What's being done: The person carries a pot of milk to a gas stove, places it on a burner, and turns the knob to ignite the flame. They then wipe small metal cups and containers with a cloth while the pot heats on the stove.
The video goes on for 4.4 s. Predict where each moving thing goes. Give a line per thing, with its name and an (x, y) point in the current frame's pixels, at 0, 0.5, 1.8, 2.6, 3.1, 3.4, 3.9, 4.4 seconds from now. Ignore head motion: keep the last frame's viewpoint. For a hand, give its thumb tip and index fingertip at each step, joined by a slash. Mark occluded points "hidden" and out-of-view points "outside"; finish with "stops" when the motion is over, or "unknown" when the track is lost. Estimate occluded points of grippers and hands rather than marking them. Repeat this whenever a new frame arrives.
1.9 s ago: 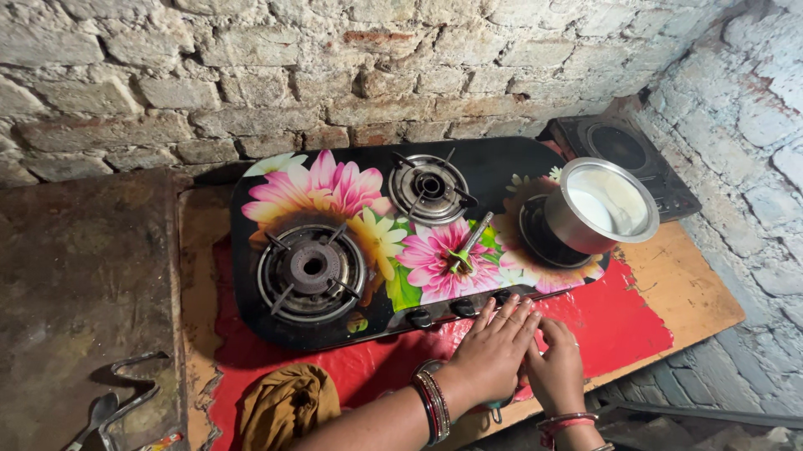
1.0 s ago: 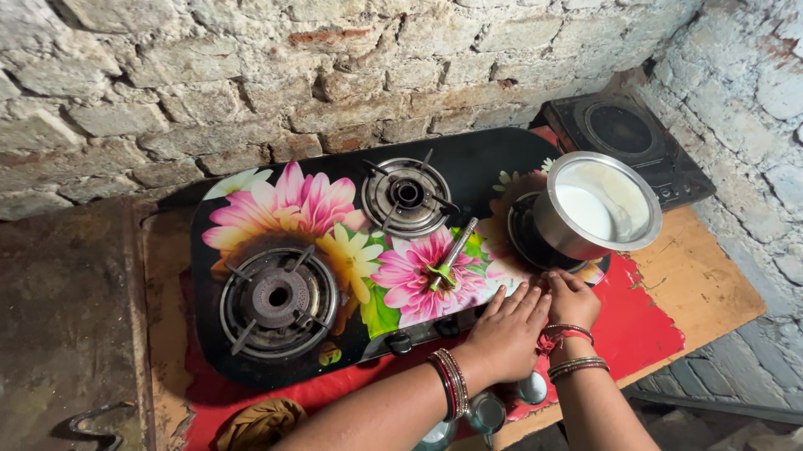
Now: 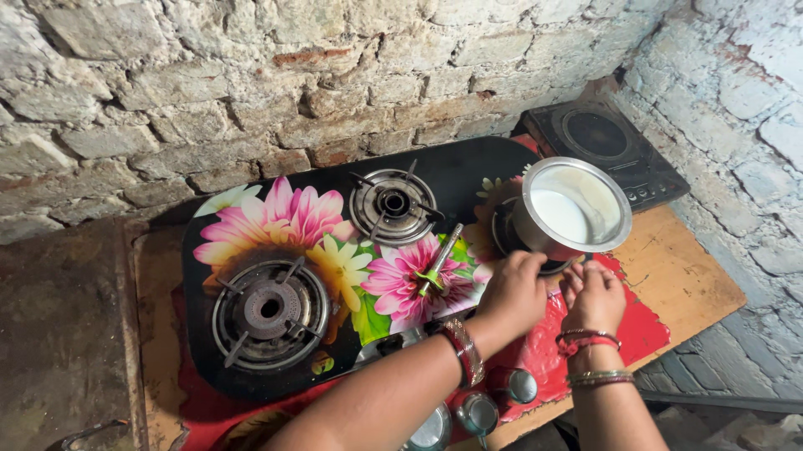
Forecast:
left hand: (539, 282)/(540, 261) (535, 218)/(532, 219) (560, 301)/(590, 260) (537, 346)/(571, 297) (526, 368)/(558, 321) (514, 381)/(531, 326) (488, 347)/(488, 322) (489, 335)/(489, 327)
right hand: (594, 265)/(590, 265) (602, 249)/(610, 251) (566, 288)/(602, 255) (534, 337)/(578, 294) (522, 357)/(567, 319) (519, 359)/(540, 325) (489, 336)/(490, 321) (490, 332)/(483, 322)

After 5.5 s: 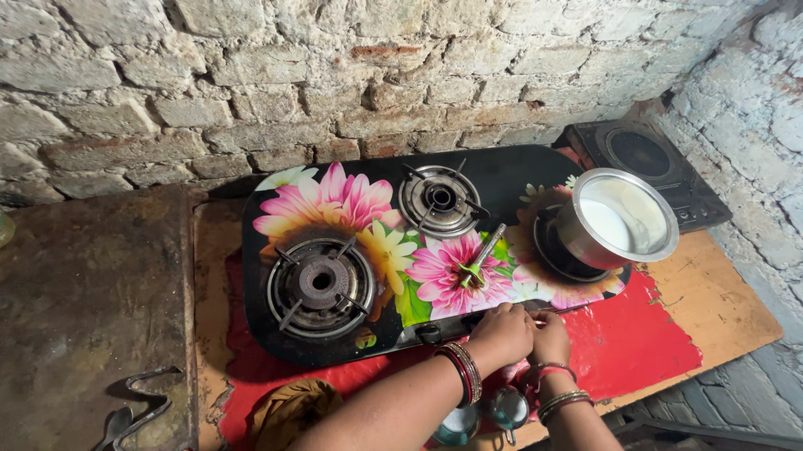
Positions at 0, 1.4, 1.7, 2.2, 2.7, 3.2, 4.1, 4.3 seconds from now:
left hand: (525, 323)/(517, 309) (540, 343)/(560, 306) (537, 357)/(565, 322) (521, 389)/(554, 347) (523, 412)/(544, 380) outside/(538, 411) outside/(434, 424) outside/(396, 425)
right hand: (525, 318)/(534, 322) (551, 330)/(570, 304) (550, 347)/(573, 320) (540, 370)/(565, 337) (531, 408)/(553, 370) (525, 425)/(543, 390) (428, 444)/(447, 403) (394, 443)/(411, 402)

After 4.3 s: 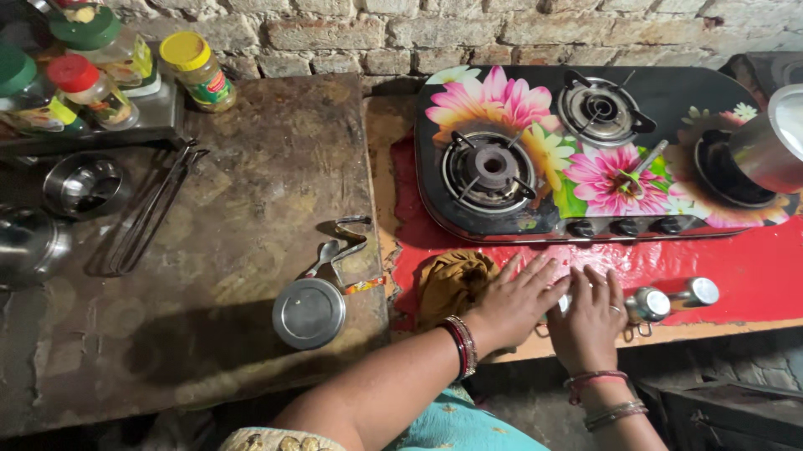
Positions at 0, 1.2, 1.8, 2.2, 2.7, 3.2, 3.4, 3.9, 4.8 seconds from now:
mustard-brown cloth: (452, 286) (480, 310) (462, 283) (461, 274) (461, 274) (483, 286) (476, 290) (470, 298) (483, 331)
small steel cup with handle: hidden hidden hidden (537, 289) (536, 294) (515, 300) (516, 301) (514, 299) (518, 306)
left hand: (538, 316)/(565, 279) (512, 230)/(501, 239) (508, 290)/(511, 271) (521, 267)/(511, 276) (533, 298)/(524, 271) (482, 262)/(474, 257) (480, 253)/(473, 252) (507, 249)/(501, 252) (495, 235)/(477, 247)
right hand: (553, 299)/(575, 268) (502, 294)/(517, 271) (498, 318)/(510, 277) (517, 297)/(563, 285) (521, 309)/(570, 284) (494, 318)/(534, 287) (493, 317)/(534, 288) (510, 299)/(521, 269) (486, 357)/(482, 321)

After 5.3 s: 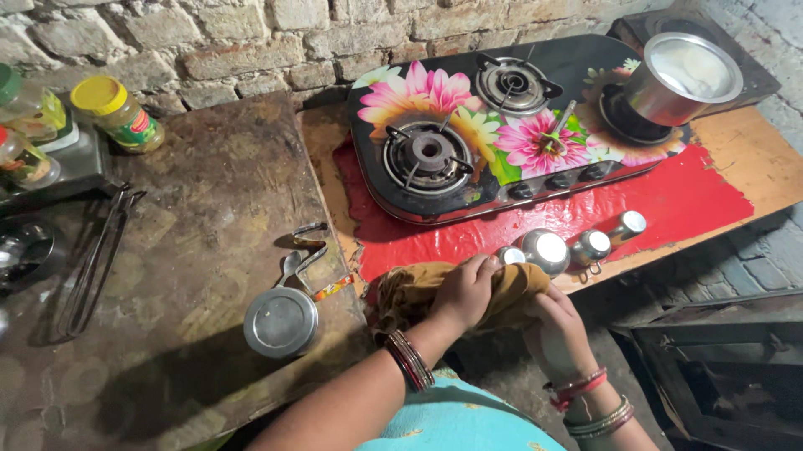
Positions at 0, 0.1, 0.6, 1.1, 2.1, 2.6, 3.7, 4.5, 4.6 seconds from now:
mustard-brown cloth: (483, 298) (481, 301) (500, 318) (501, 327) (527, 304) (520, 308) (556, 299) (496, 294) (490, 294)
small steel cup with handle: hidden hidden hidden (482, 279) (512, 254) (505, 265) (525, 248) (512, 221) (510, 225)
left hand: (495, 256)/(496, 261) (492, 260)/(490, 266) (493, 275)/(490, 257) (487, 301)/(473, 260) (507, 231)/(511, 247) (509, 245)/(484, 253) (503, 216)/(522, 228) (513, 190)/(509, 211) (506, 192)/(503, 211)
right hand: (532, 295)/(514, 275) (528, 300)/(519, 269) (524, 289)/(515, 272) (530, 295)/(512, 289) (571, 264)/(551, 258) (557, 271)/(538, 264) (595, 251)/(570, 241) (509, 276)/(505, 254) (507, 271)/(500, 251)

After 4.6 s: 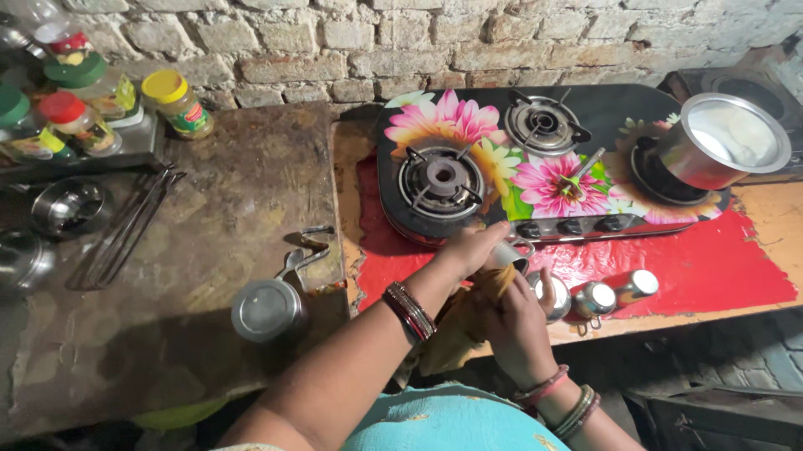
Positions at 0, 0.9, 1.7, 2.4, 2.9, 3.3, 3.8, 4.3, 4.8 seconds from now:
mustard-brown cloth: (467, 319) (481, 296) (491, 284) (475, 291) (486, 306) (489, 305) (512, 277) (530, 291) (488, 303)
small steel cup with handle: (506, 257) (516, 247) (523, 246) (532, 254) (536, 265) (521, 275) (491, 268) (512, 268) (536, 269)
left hand: (505, 224)/(501, 242) (515, 222)/(523, 228) (508, 212)/(532, 234) (531, 226)/(522, 252) (530, 222)/(524, 254) (544, 243)/(547, 255) (486, 239)/(489, 257) (542, 256)/(538, 269) (543, 256)/(554, 261)
right hand: (485, 301)/(481, 279) (495, 277)/(494, 257) (496, 282)/(507, 257) (490, 297)/(510, 261) (512, 304)/(514, 279) (532, 283)/(525, 269) (533, 266)/(539, 254) (504, 303)/(535, 263) (517, 301)/(518, 274)

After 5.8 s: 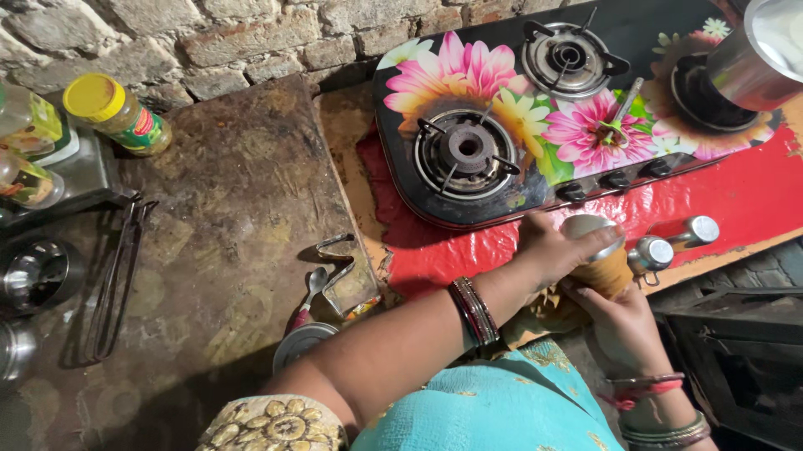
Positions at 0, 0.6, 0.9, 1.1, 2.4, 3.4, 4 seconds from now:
mustard-brown cloth: (575, 291) (573, 295) (562, 297) (553, 293) (573, 296) (562, 310) (571, 312)
small steel cup with handle: (588, 234) (581, 240) (581, 253) (583, 251) (593, 239) (610, 250) (610, 252)
left hand: (614, 235)/(551, 212) (607, 242)/(591, 230) (590, 232)/(591, 241) (586, 226)/(583, 245) (607, 234)/(602, 232) (609, 229)/(603, 225) (598, 231)/(619, 226)
right hand: (583, 288)/(578, 261) (629, 269)/(609, 255) (603, 265)/(580, 252) (560, 285)/(555, 269) (611, 267)/(592, 251) (625, 259)/(603, 247) (615, 273)/(598, 256)

